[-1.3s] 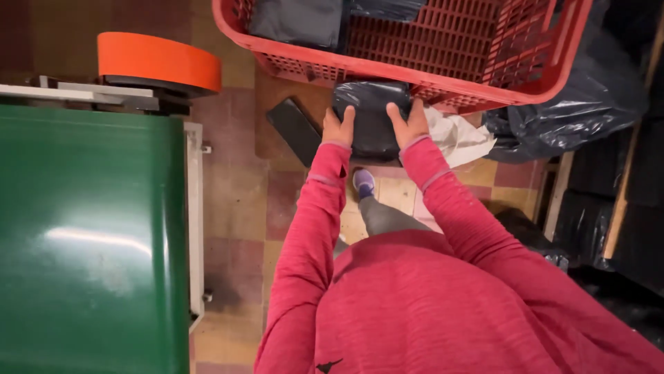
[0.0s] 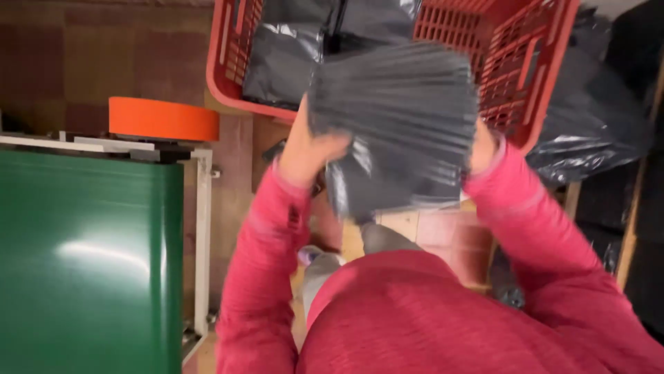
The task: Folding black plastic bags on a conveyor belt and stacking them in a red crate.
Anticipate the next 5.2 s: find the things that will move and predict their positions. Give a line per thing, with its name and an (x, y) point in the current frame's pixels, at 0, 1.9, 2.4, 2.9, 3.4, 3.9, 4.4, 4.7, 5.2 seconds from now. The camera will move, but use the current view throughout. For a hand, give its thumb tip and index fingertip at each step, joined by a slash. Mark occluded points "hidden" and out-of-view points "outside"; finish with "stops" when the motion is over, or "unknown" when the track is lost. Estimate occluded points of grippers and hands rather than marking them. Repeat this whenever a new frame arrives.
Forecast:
black plastic bag: hidden (72, 321) (79, 364) (94, 315) (54, 309) (48, 312) (63, 339) (41, 351) (99, 289)
left hand: (348, 130)/(332, 77) outside outside outside outside (23, 330)/(6, 339) outside/(75, 351) outside (55, 316)/(83, 308)
right hand: (411, 133)/(405, 89) (204, 228)/(179, 238) unknown

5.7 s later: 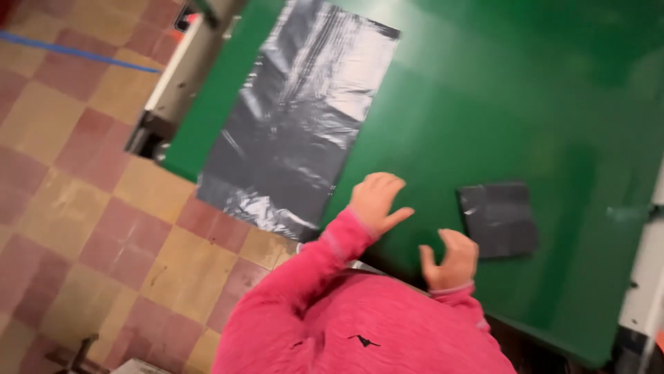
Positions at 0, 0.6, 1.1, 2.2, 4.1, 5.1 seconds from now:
black plastic bag: (498, 219) (498, 219) (498, 219) (498, 219) (519, 252) hidden
black plastic bag: (299, 119) (301, 128) (331, 117) (308, 135) (514, 234) (393, 193)
left hand: (410, 211)/(402, 182) (218, 201)/(227, 190) (288, 44)/(283, 40) (248, 130)/(240, 102) (528, 179)/(514, 167) (351, 237)/(355, 224)
right hand: (433, 240)/(452, 230) (319, 235)/(311, 226) (386, 68)/(393, 64) (336, 167)/(330, 158) (505, 232)/(546, 223) unknown

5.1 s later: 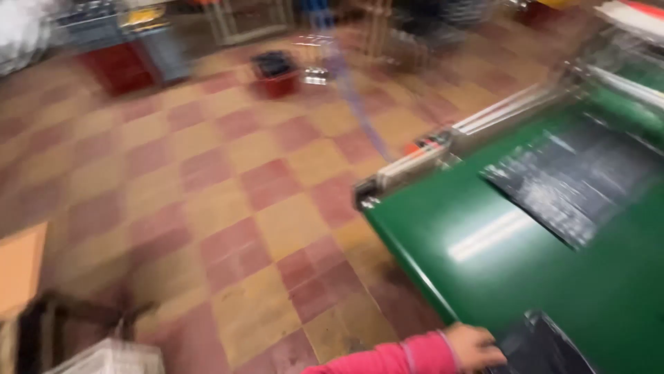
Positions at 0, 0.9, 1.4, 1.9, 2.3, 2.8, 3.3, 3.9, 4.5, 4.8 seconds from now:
black plastic bag: (539, 348) outside hidden hidden hidden hidden hidden hidden hidden hidden
black plastic bag: (576, 179) (464, 218) (481, 232) (486, 227) (497, 226) (503, 225) (475, 234) (475, 255) (488, 262) (487, 261)
left hand: (488, 357)/(495, 348) (392, 251)/(400, 264) (382, 230)/(378, 235) (409, 226)/(395, 227) (478, 177)/(486, 168) (488, 195)/(491, 185) (433, 183)/(445, 203) (436, 248)/(433, 245) (475, 246)/(462, 240) outside

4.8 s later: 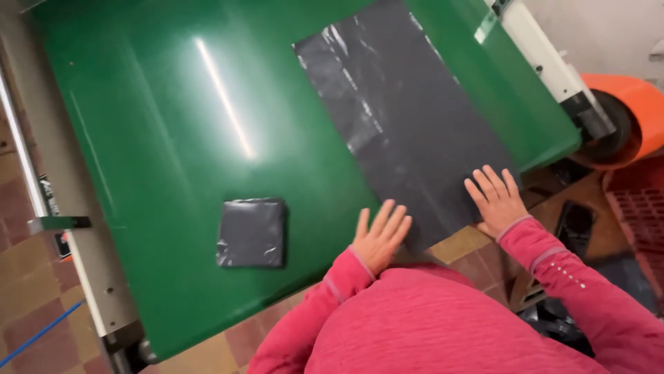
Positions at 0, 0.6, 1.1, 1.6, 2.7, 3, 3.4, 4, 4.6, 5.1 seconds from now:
black plastic bag: (252, 233) (252, 233) (252, 233) (252, 233) (252, 233) (252, 233) (261, 227) (277, 237) hidden hidden
black plastic bag: (405, 125) (386, 117) (380, 124) (388, 138) (426, 137) (439, 124) (277, 202) (281, 228) (561, 291) (589, 303)
left hand: (381, 233)/(391, 211) (350, 98)/(347, 93) (355, 92)/(333, 83) (322, 148)/(331, 137) (408, 115)/(392, 120) (384, 149)/(381, 149) (233, 222)/(221, 224) (269, 231)/(252, 224) (496, 314)/(505, 303) (506, 323)/(510, 312)
right hand: (466, 223)/(460, 181) (436, 51)/(437, 42) (391, 48)/(387, 32) (456, 113)/(451, 109) (447, 144)/(442, 137) (426, 145)/(426, 125) (285, 213)/(281, 188) (294, 225)/(297, 188) (583, 316)/(591, 308) (627, 333)/(633, 332)

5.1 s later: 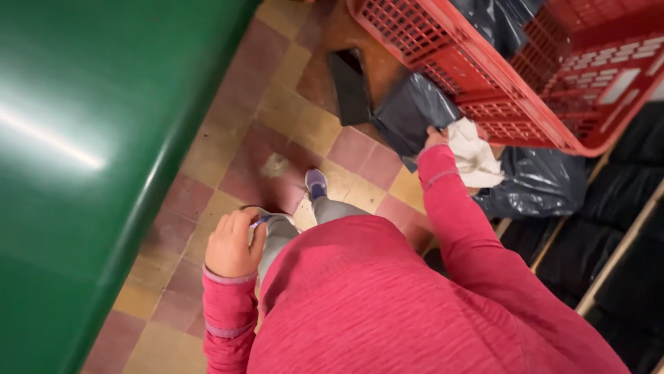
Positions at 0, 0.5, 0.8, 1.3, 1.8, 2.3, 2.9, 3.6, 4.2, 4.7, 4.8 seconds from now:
left hand: (263, 224)/(257, 213) (191, 264)/(169, 254) (117, 321)/(47, 330) outside outside outside outside outside outside (131, 226)/(97, 190) (130, 205)/(113, 179)
right hand: (445, 128)/(451, 122) (397, 117)/(421, 105) (155, 271)/(121, 257) (88, 335)/(12, 352) outside outside outside (29, 352)/outside (26, 267)/(22, 261) (189, 149)/(127, 113) (206, 109)/(160, 82)

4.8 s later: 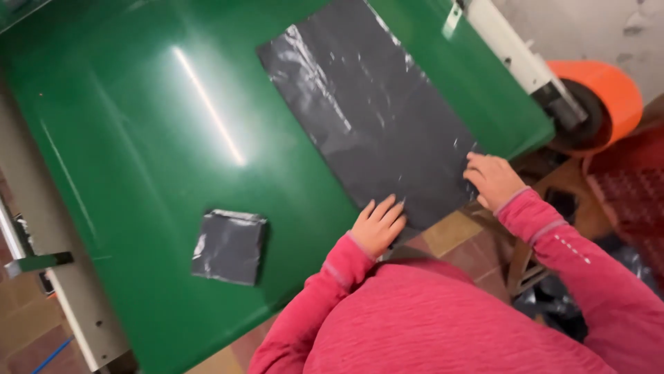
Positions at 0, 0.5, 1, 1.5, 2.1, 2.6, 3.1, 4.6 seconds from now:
black plastic bag: (371, 119) (371, 113) (363, 111) (370, 136) (401, 137) (415, 136) (299, 199) (618, 301)
left hand: (390, 234)/(401, 214) (316, 111)/(312, 111) (318, 98)/(303, 93) (298, 159)/(314, 148) (387, 170)/(382, 173) (392, 124)/(373, 121) (269, 217)/(256, 217) (590, 296)/(594, 282)
right hand: (479, 198)/(467, 169) (406, 61)/(405, 54) (366, 54)/(363, 40) (423, 137)/(418, 131) (397, 200)/(382, 186) (430, 155)/(423, 145) (314, 203)/(305, 182) (620, 316)/(630, 313)

